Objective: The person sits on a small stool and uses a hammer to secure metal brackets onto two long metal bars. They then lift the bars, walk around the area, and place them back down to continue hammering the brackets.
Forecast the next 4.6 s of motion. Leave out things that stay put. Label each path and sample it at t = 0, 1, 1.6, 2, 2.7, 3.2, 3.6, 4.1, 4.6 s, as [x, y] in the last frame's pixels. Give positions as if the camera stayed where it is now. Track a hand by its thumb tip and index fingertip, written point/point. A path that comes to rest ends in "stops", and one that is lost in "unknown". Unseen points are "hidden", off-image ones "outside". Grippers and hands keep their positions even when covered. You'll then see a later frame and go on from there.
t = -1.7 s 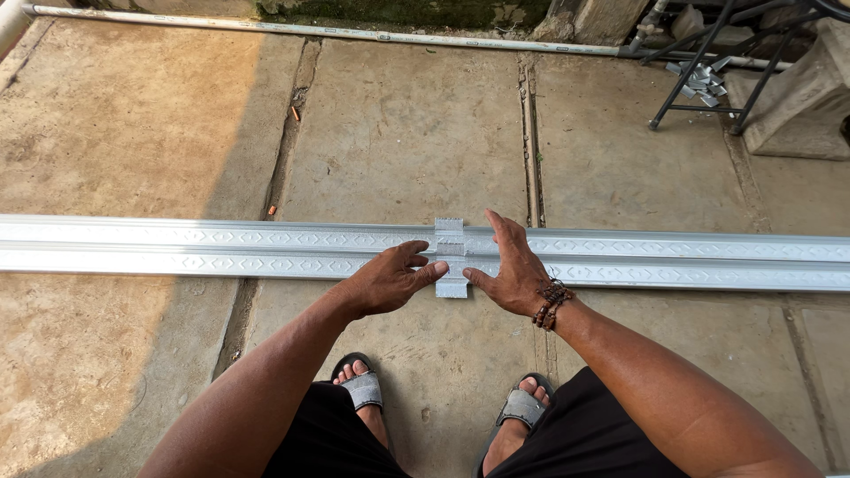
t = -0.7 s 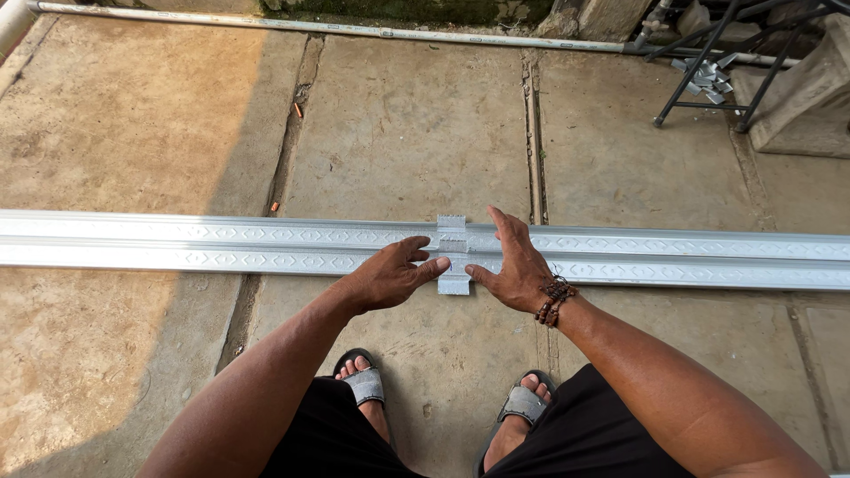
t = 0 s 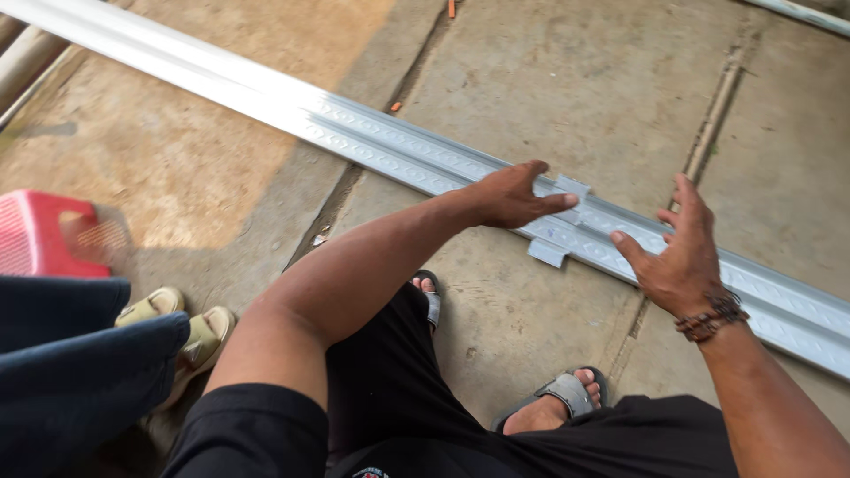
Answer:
left hand: [574, 203]/[539, 169] [578, 200]/[540, 161] [578, 201]/[540, 164] [577, 199]/[540, 164] [574, 204]/[540, 170] [578, 214]/[545, 183] [579, 222]/[546, 195] stops
right hand: [613, 242]/[684, 176] [601, 241]/[665, 179] [601, 240]/[667, 176] [601, 241]/[668, 176] [603, 242]/[672, 178] [602, 241]/[668, 179] [598, 247]/[652, 185] [595, 249]/[633, 197] [595, 246]/[626, 200]

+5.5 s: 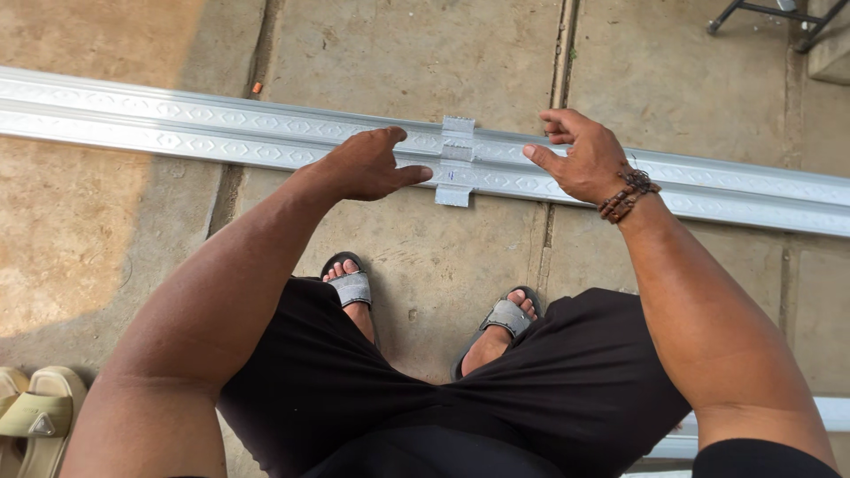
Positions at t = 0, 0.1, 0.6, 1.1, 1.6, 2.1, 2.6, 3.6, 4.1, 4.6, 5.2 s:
long silver metal bar with tabs: [454, 177] [454, 177] [454, 177] [453, 180] [443, 200] [431, 226] [432, 234] [434, 232] [434, 225] [437, 248] [434, 276]
left hand: [430, 175]/[397, 134] [428, 183]/[397, 138] [397, 179]/[386, 138] [383, 208]/[379, 176] [383, 206]/[373, 209] [365, 224]/[356, 219] [349, 228]/[360, 195] [345, 222]/[360, 216] [344, 220]/[349, 223] [350, 243]/[366, 226] [345, 273]/[365, 242]
right hand: [527, 155]/[544, 117] [523, 160]/[534, 131] [553, 147]/[557, 142] [534, 209]/[546, 199] [540, 215]/[551, 213] [528, 240]/[542, 243] [526, 260]/[539, 267] [530, 239]/[544, 250] [527, 233]/[533, 229] [526, 265]/[547, 266] [523, 308]/[543, 306]

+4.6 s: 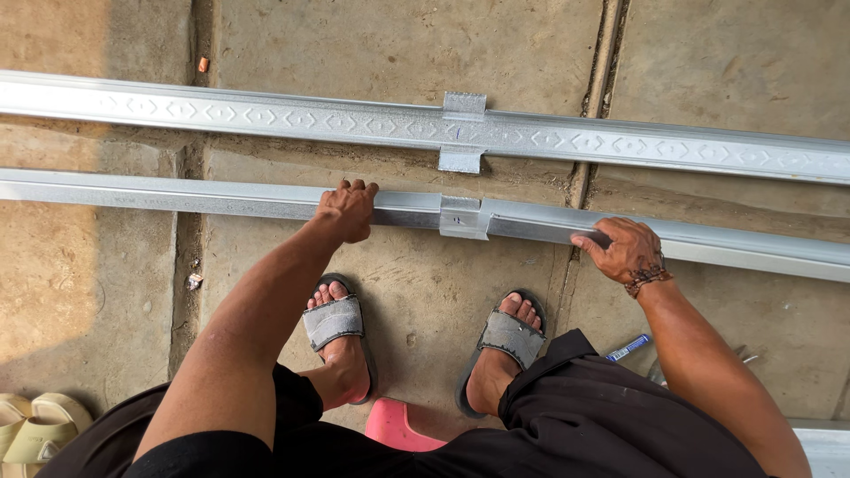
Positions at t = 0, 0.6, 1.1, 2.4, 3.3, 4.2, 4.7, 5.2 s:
long silver metal bar with tabs: [461, 216] [458, 246] [457, 239] [443, 177] stops
long silver metal bar with tabs: [462, 130] [462, 130] [462, 130] [430, 94] [437, 99] [434, 85] [448, 79] [448, 79]
left hand: [355, 221]/[371, 193] [355, 253]/[373, 213] [356, 247]/[366, 207] [306, 139]/[298, 90] [300, 138]/[305, 107] [291, 112]/[301, 79] [294, 35]/outside [217, 111]/[116, 33]
right hand: [572, 242]/[597, 237] [562, 283]/[585, 278] [563, 275]/[580, 271] [487, 123]/[494, 78] [493, 131]/[499, 77] [483, 113]/[495, 48] [532, 19]/outside [626, 99]/[656, 53]

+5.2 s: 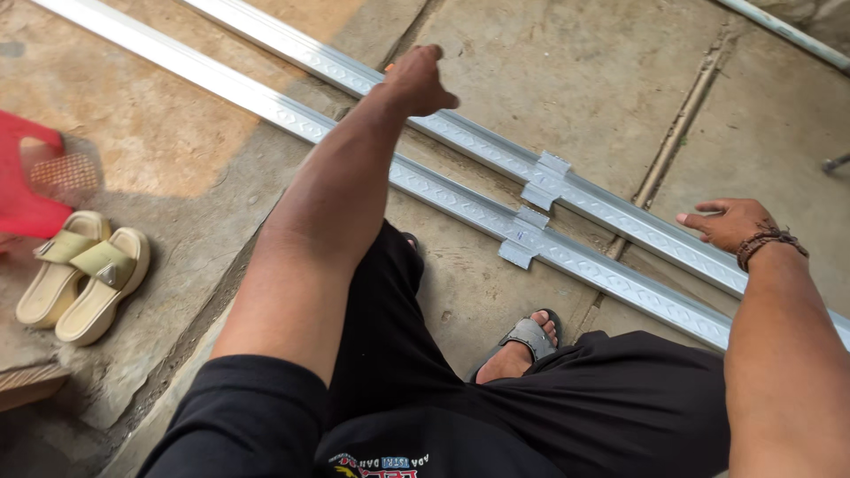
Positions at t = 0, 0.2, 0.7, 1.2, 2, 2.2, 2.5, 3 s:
left hand: [457, 104]/[437, 52] [431, 104]/[408, 57] [431, 102]/[408, 41] [433, 106]/[412, 48] [428, 106]/[406, 41] [433, 106]/[412, 42] [436, 114]/[419, 54] [433, 120]/[415, 60]
right hand: [679, 219]/[701, 206] [712, 217]/[735, 209] [637, 182]/[673, 133] [472, 241]/[453, 174] [491, 241]/[470, 179] [504, 247]/[487, 196] [599, 217]/[608, 186] [713, 222]/[733, 211]

